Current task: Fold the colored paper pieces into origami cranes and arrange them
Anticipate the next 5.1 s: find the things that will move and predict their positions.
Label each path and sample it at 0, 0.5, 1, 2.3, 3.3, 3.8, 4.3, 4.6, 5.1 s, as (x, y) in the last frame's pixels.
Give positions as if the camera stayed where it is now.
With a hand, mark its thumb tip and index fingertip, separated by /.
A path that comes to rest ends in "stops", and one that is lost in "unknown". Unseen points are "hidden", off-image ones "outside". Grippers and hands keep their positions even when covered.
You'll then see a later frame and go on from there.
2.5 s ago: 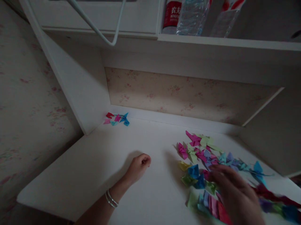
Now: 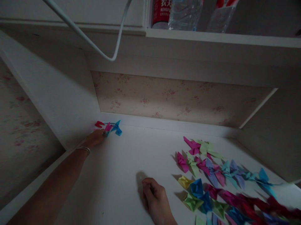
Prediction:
light turquoise origami boat: (109, 140) (117, 147) (154, 175) (152, 178) (152, 177) (152, 177) (149, 172) (153, 173) (174, 177)
right hand: (144, 182)/(140, 187) (145, 182)/(141, 184) (162, 175)/(160, 165) (159, 176)/(155, 173) (158, 176)/(155, 176) (158, 176)/(155, 175) (156, 178)/(153, 182) (134, 219)/outside (133, 220)/(134, 223)

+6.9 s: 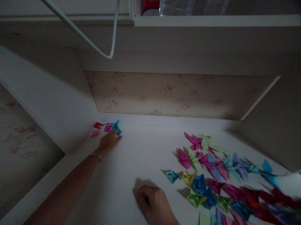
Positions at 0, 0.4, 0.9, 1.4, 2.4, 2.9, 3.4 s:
blue origami boat: (119, 133) (123, 130) (152, 177) (150, 179) (151, 179) (151, 179) (149, 183)
left hand: (120, 136)/(119, 131) (122, 134)/(122, 134) (146, 182)/(145, 185) (143, 177)/(145, 170) (144, 177)/(144, 169) (144, 177)/(144, 169) (137, 171)/(140, 167)
right hand: (140, 194)/(139, 202) (141, 195)/(140, 204) (156, 177)/(155, 164) (161, 175)/(156, 171) (162, 174)/(157, 169) (161, 175)/(157, 169) (160, 182)/(157, 180)

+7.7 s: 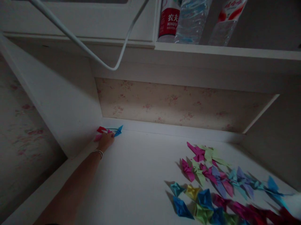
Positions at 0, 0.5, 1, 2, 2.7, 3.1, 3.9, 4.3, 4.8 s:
magenta origami crane: (110, 133) (109, 136) (137, 163) (152, 184) (154, 190) stops
left hand: (114, 136)/(114, 136) (113, 142)/(114, 142) (137, 169)/(134, 165) (153, 189)/(153, 182) (155, 196)/(154, 182) (153, 194)/(150, 188) (150, 191)/(150, 187) stops

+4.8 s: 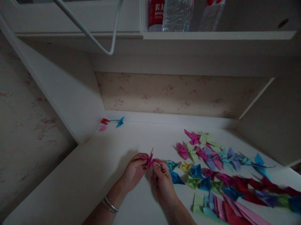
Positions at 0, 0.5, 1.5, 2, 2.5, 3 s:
magenta origami crane: (150, 161) (150, 161) (151, 165) (150, 165) (150, 164) (163, 161)
right hand: (155, 163)/(154, 163) (156, 162)/(156, 166) (155, 165)/(153, 160) (154, 165)/(152, 163) (154, 166)/(152, 165) (167, 163)/(166, 167)

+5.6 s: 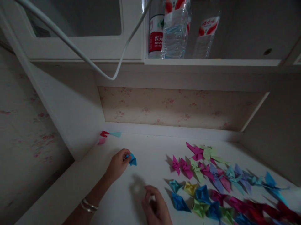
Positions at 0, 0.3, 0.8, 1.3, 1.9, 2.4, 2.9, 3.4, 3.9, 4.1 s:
blue origami crane: (131, 159) (150, 184) (157, 181) (159, 183) (159, 180) (158, 180) (158, 180) (158, 180) (156, 187) (148, 170)
left hand: (131, 156)/(131, 154) (149, 176)/(146, 169) (153, 175)/(152, 173) (155, 178)/(157, 179) (154, 178)/(156, 179) (154, 179)/(157, 180) (154, 178)/(156, 179) (153, 176)/(154, 183) (154, 182)/(155, 185) (147, 169)/(147, 172)

